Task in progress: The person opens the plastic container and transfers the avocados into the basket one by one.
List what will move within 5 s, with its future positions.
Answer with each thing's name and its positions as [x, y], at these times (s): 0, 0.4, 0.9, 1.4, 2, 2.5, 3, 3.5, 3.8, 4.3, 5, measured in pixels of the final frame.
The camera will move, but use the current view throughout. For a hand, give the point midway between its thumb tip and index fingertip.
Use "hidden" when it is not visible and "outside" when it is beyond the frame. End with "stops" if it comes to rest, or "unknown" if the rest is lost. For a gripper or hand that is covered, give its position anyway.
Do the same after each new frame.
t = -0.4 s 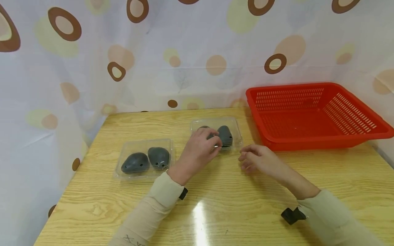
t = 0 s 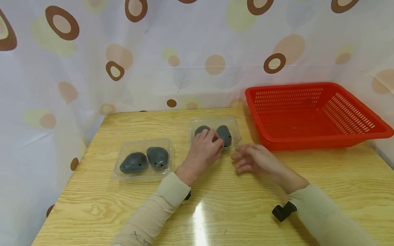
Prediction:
left hand: [225, 146] [225, 143] [227, 141] [228, 142] [227, 141] [236, 141] [237, 135] [236, 134] [223, 141] [221, 136] [212, 119]
right hand: [241, 149] [240, 146] [240, 148] [241, 151] [241, 152] [242, 156] [244, 158] [246, 157] stops

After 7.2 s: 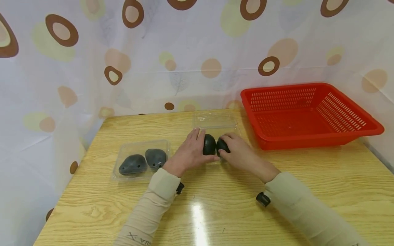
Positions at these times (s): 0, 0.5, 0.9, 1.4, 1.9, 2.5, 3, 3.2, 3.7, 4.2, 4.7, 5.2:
dark green avocado: [223, 146] [223, 145] [223, 145] [223, 145] [226, 142] [233, 135] [247, 123] [254, 119] [266, 119] [271, 123] [270, 128] [268, 131]
right hand: [223, 143] [223, 143] [223, 143] [223, 143] [226, 140] [232, 133] [246, 122] [252, 118] [265, 117] [267, 120] [265, 126] [265, 130]

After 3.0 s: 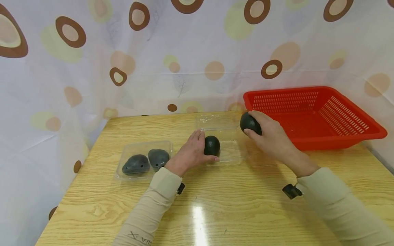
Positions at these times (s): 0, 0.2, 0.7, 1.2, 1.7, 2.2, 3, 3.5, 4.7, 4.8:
dark green avocado: [250, 124] [257, 120] [270, 120] [273, 125] [273, 129] [271, 132] stops
right hand: [248, 123] [255, 119] [268, 118] [269, 121] [268, 127] [267, 132] [269, 118] [259, 115] [229, 132] [228, 134]

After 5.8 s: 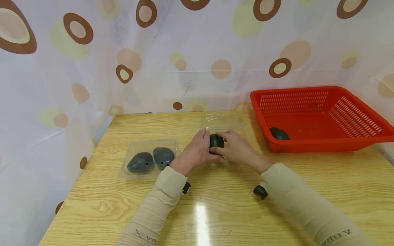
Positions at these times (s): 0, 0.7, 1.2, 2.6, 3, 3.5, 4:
dark green avocado: [217, 143] [217, 143] [220, 143] [238, 136] [249, 130] [266, 124] [282, 122]
right hand: [216, 141] [215, 140] [221, 141] [238, 133] [248, 127] [263, 121] [279, 119]

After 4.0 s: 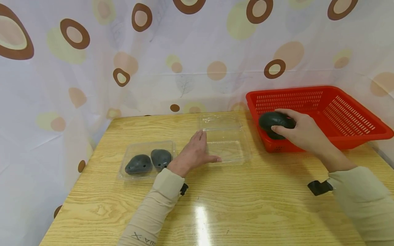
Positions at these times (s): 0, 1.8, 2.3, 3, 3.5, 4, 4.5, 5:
dark green avocado: [276, 122] [291, 133] stops
right hand: [273, 119] [290, 130] [289, 125] [273, 116] [251, 123] [229, 134] [206, 148] [187, 166]

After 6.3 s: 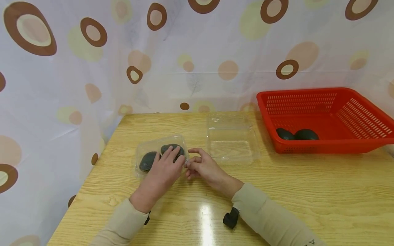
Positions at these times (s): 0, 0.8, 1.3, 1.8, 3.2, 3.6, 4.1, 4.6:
dark green avocado: [148, 161] [153, 162] [152, 162] [150, 161] [158, 162] stops
left hand: [186, 164] [192, 161] [193, 156] [191, 149] [165, 145] [156, 136] [152, 140] [158, 149]

